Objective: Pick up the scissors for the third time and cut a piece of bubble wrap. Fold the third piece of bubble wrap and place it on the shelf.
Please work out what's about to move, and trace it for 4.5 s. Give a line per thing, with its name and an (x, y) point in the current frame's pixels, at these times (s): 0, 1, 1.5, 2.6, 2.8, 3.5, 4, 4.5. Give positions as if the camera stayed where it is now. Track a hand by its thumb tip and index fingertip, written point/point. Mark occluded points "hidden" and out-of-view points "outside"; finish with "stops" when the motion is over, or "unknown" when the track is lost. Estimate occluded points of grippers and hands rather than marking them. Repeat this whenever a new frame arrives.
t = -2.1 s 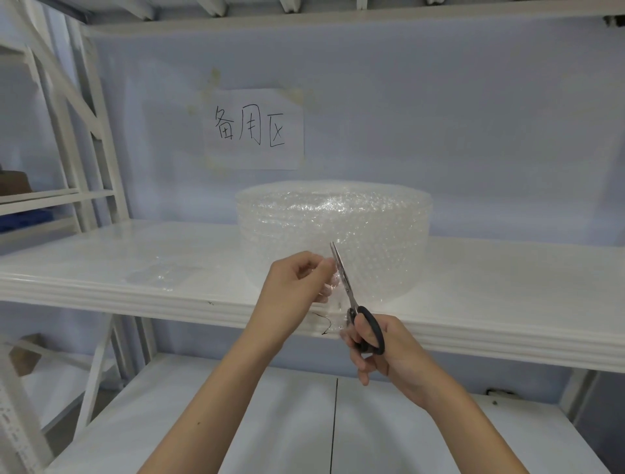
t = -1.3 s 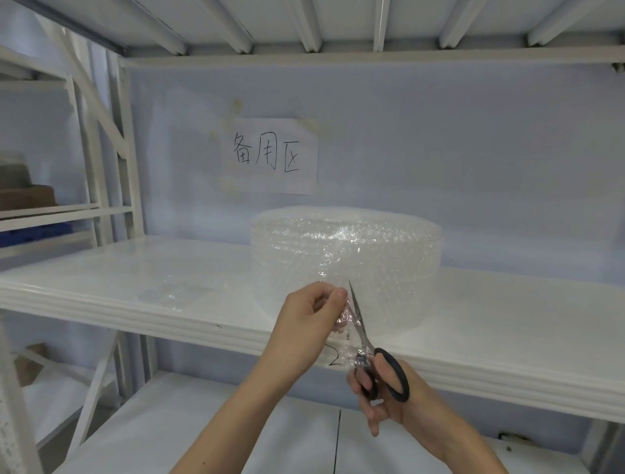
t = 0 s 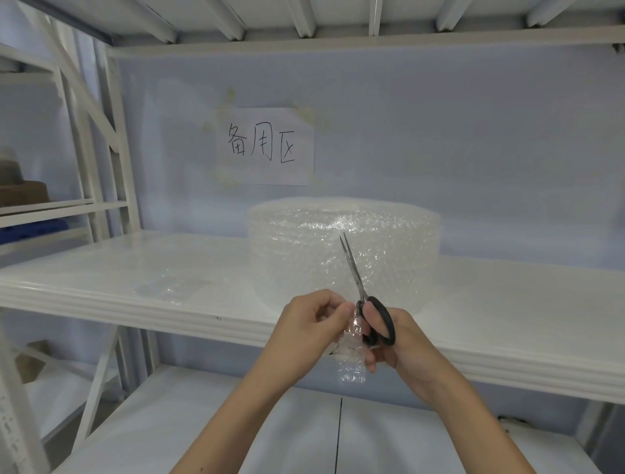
black-handled scissors: (365, 298) (390, 275) (454, 281) (446, 305) stops
small piece of clear bubble wrap: (350, 330) (324, 318) (335, 319) (300, 306) (271, 311) (236, 300) (231, 309) (227, 313)
left hand: (351, 305)/(351, 321) (326, 304)/(332, 316) (338, 305)/(344, 317) (299, 295)/(306, 308) (272, 294)/(279, 305) (222, 292)/(231, 285) stops
right hand: (359, 305)/(363, 339) (369, 290)/(351, 294) (444, 286)/(454, 326) (306, 302)/(308, 308) (282, 304)/(279, 303) (242, 289)/(236, 284) (241, 290)/(233, 286) (241, 287)/(232, 293)

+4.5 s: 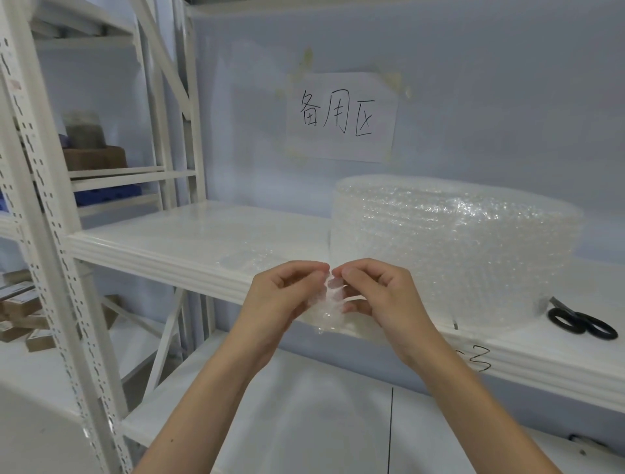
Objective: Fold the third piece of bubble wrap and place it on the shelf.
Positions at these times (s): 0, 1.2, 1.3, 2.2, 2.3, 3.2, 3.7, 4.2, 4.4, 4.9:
small piece of clear bubble wrap: (328, 298) (304, 273) (303, 271) (281, 265) (280, 264) (279, 260) (283, 260) (274, 262) stops
left hand: (322, 273)/(330, 269) (292, 283)/(291, 270) (288, 281)/(291, 268) (284, 288)/(296, 278) (284, 288)/(294, 277) (285, 288)/(289, 270) (288, 288)/(292, 269) (277, 290)/(273, 265) stops
right hand: (344, 272)/(333, 277) (314, 256)/(309, 257) (312, 253)/(309, 255) (301, 255)/(302, 260) (302, 255)/(304, 261) (303, 248)/(300, 254) (313, 249)/(309, 259) (289, 260)/(287, 259) stops

